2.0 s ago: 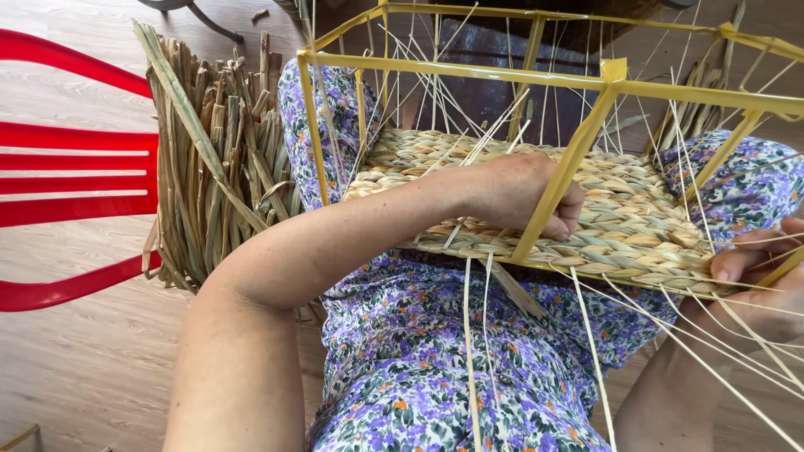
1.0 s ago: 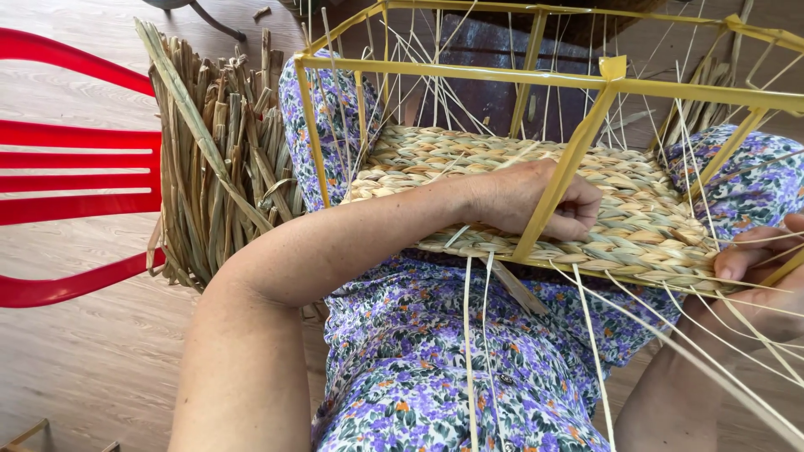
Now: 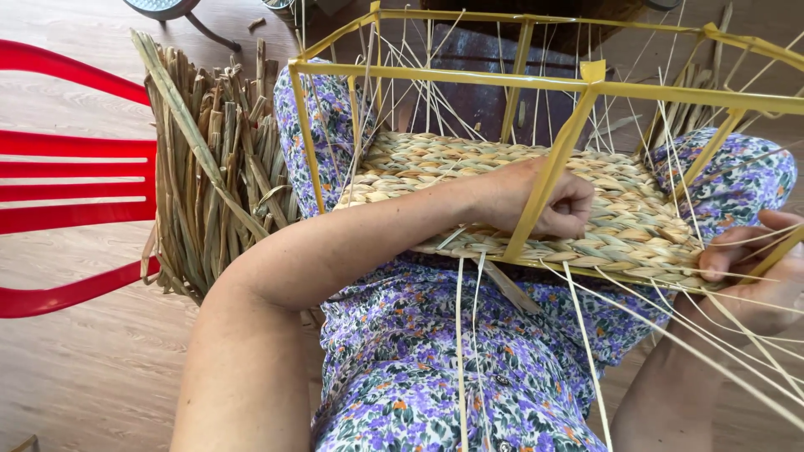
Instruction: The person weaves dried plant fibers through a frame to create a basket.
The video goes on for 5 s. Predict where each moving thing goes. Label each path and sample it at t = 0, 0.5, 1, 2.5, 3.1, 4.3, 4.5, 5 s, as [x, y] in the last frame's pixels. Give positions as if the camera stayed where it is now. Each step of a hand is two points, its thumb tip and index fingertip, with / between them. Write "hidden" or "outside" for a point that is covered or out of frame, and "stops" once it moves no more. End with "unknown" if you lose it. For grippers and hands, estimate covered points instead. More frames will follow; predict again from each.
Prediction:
yellow wire basket frame with woven base: [533, 173] [528, 172] [519, 168] [510, 156] [502, 157] [474, 120] [474, 120] [467, 87]
black-handled scissors: hidden outside outside hidden [628, 298] outside outside outside
short fiber offcut: hidden hidden hidden hidden [579, 201] [165, 180] hidden hidden
left hand: [576, 231]/[563, 228] [554, 212]/[560, 202] [574, 218]/[574, 207] [570, 208]/[566, 194] [568, 215]/[563, 204] [204, 150]/[189, 138] [122, 122]/[43, 91] [357, 218]/[358, 204]
right hand: [794, 255]/[759, 237] [795, 244]/[753, 233] outside unknown

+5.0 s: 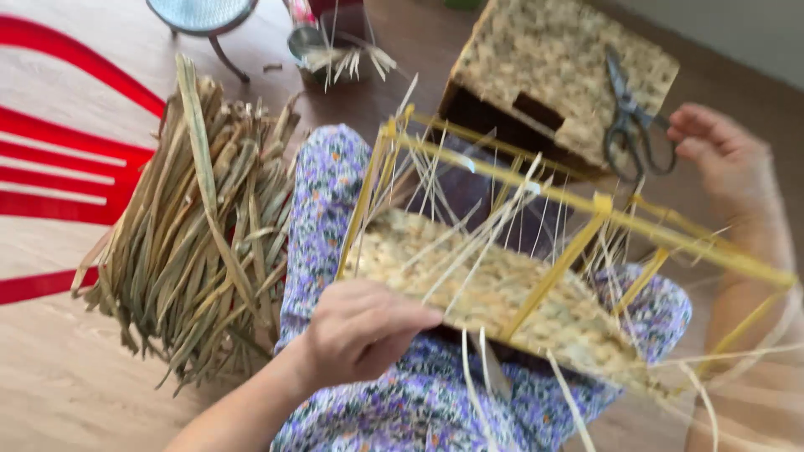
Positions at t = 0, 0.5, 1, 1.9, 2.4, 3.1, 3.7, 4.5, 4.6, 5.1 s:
yellow wire basket frame with woven base: [521, 251] [526, 266] [526, 267] [531, 268] stops
flat dried fiber strand: [495, 374] [495, 374] [463, 377] [492, 296] [510, 314] [491, 337] [487, 361] [491, 390] [490, 395] [493, 338]
left hand: [418, 321]/[433, 315] [465, 337]/[490, 323] [470, 328]/[474, 321] [487, 308]/[478, 310] [495, 316]/[492, 312] [481, 326]/[480, 302] [482, 337]/[482, 319] [491, 328]/[481, 315] [487, 336]/[484, 328] [489, 329]/[479, 317]
right hand: [687, 144]/[686, 115] [716, 401]/[711, 399] [472, 389]/[465, 378] [486, 363]/[499, 360] [501, 308]/[499, 294] [508, 310]/[504, 296] [496, 358]/[498, 325] [515, 397]/[505, 424] [510, 405]/[496, 431] [496, 354]/[506, 341]

